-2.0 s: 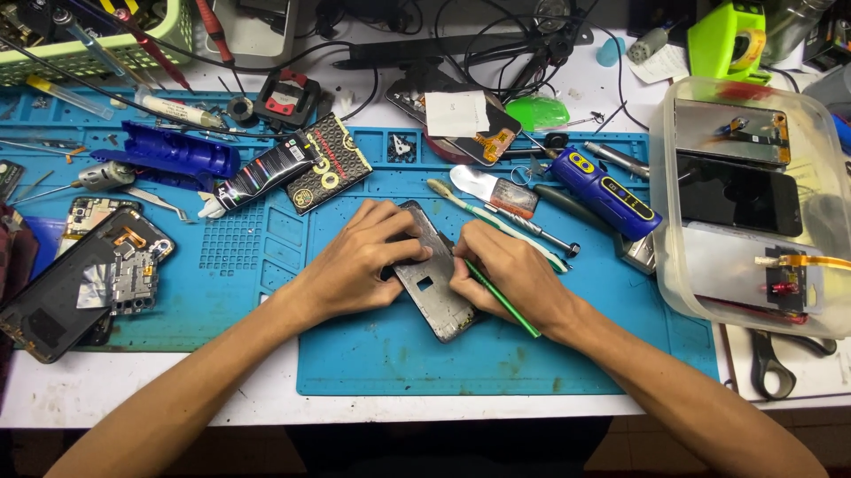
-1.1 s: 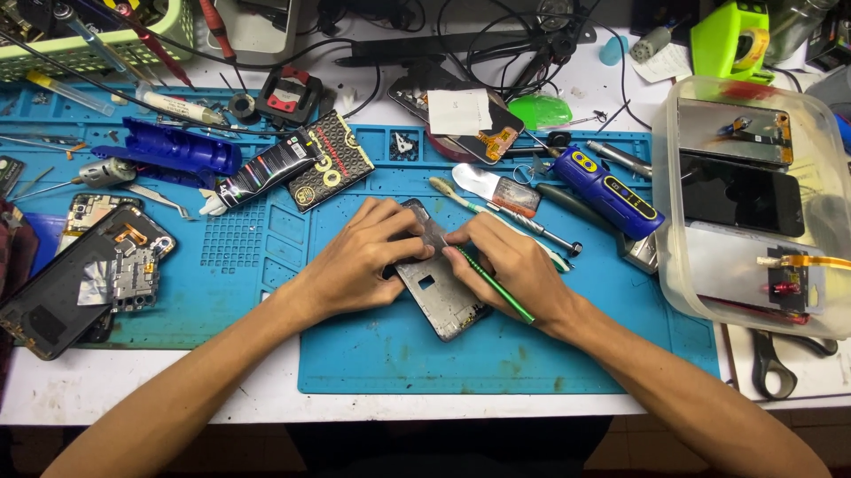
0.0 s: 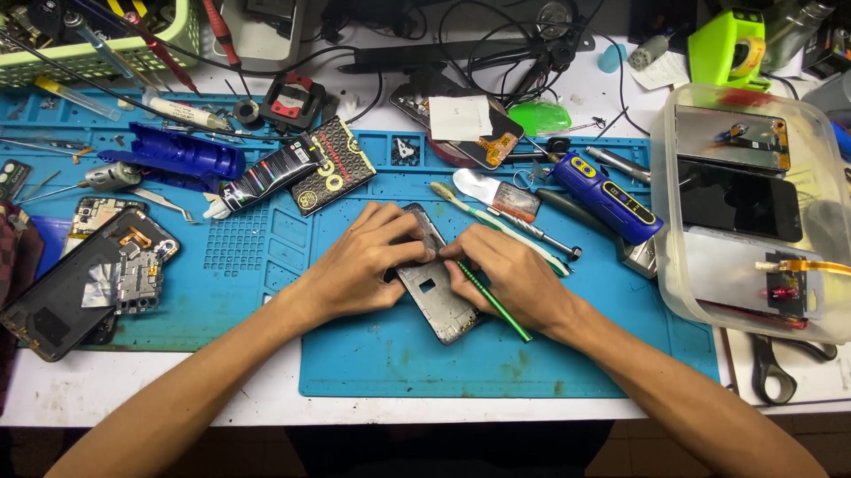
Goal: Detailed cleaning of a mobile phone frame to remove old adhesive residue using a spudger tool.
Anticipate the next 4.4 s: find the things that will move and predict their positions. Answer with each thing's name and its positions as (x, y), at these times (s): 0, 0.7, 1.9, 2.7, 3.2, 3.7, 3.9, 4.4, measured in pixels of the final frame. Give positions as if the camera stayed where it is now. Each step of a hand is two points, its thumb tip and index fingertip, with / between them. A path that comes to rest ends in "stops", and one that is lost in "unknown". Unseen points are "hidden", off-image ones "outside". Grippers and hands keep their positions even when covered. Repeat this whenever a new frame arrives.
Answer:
green-handled spudger tool: (491, 297) (493, 288) (487, 278) (490, 280) (495, 277) (500, 267) (498, 274) (498, 274)
left hand: (400, 269)/(423, 265) (403, 269)/(422, 265) (397, 267)/(423, 264) (401, 268)/(426, 261) (398, 271)/(440, 256) (398, 274)/(427, 263) stops
right hand: (443, 262)/(443, 254) (452, 248)/(461, 250) (449, 248)/(452, 245) (456, 249)/(456, 245) (456, 246)/(455, 240) (460, 233)/(450, 218) (465, 230)/(449, 213) (467, 240)/(460, 214)

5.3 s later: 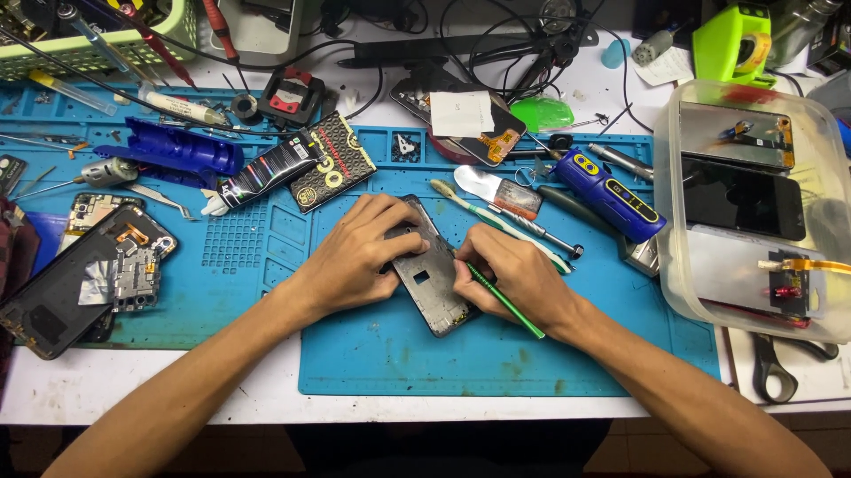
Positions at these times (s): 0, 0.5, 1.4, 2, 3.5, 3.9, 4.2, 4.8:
gray metal phone frame: (428, 267) (429, 263) (445, 280) (445, 281) (447, 292) stops
green-handled spudger tool: (499, 295) (492, 278) (492, 282) (486, 278) (497, 290) (492, 286) (497, 278) (491, 291)
left hand: (389, 259)/(423, 249) (377, 244)/(419, 228) (409, 264)/(429, 261) (411, 267)/(428, 262) (414, 277)/(427, 272) stops
right hand: (458, 260)/(462, 263) (456, 246)/(454, 242) (458, 250)/(460, 249) (453, 252)/(460, 253) (456, 253)/(458, 249) (454, 251)/(461, 259) (455, 245)/(459, 248) (453, 256)/(459, 259)

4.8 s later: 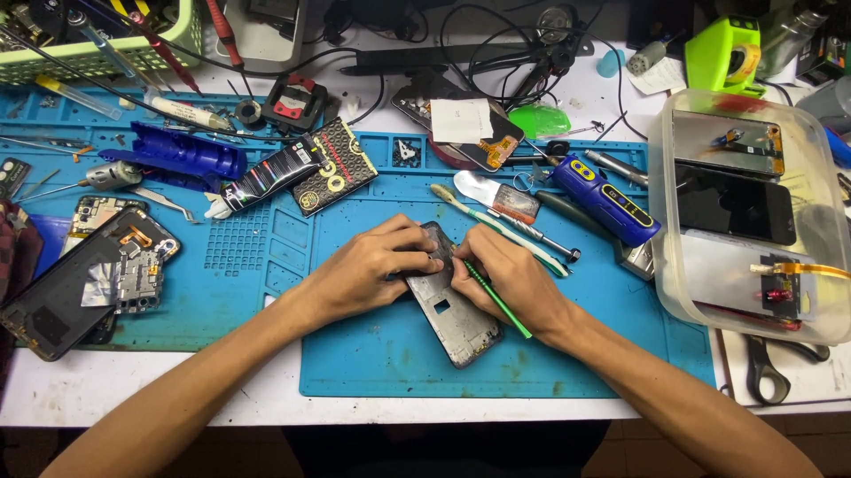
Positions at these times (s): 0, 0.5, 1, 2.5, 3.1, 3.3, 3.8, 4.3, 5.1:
gray metal phone frame: (448, 295) (451, 293) (441, 293) (416, 284) (419, 276) (408, 264) stops
green-handled spudger tool: (491, 293) (486, 289) (493, 290) (503, 274) (497, 268) (501, 269) (491, 271) (486, 270) (484, 274)
left hand: (420, 279)/(429, 273) (422, 282)/(431, 274) (415, 270)/(430, 267) (444, 272)/(391, 211) (450, 306)/(422, 215) (439, 291)/(415, 205) (441, 283)/(411, 220) (438, 281)/(414, 215) (435, 282)/(416, 215)
right hand: (453, 258)/(459, 262) (451, 256)/(458, 258) (454, 254)/(461, 254) (469, 252)/(472, 246) (466, 245)/(465, 239) (470, 244)/(468, 235) (460, 244)/(460, 237) stops

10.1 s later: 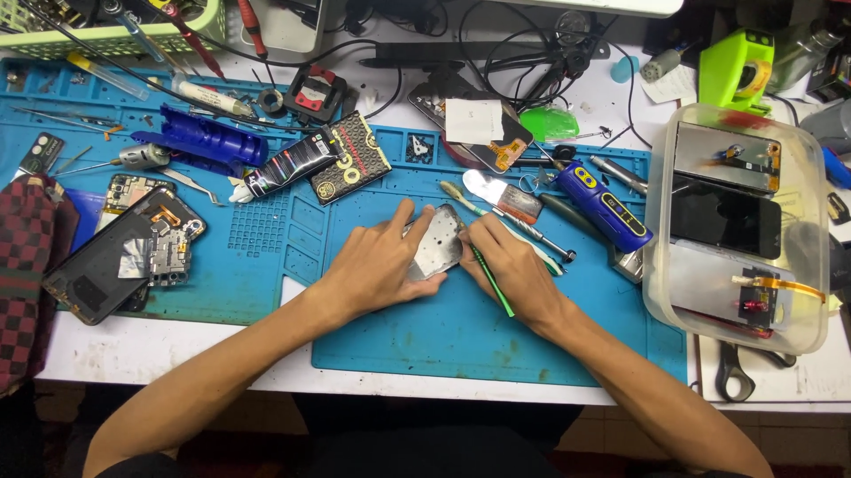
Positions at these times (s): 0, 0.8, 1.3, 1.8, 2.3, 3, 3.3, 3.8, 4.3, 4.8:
green-handled spudger tool: (487, 274) (500, 263) (501, 276) (497, 283) (497, 282) (489, 272) (493, 280) (494, 279) (494, 267) (498, 276)

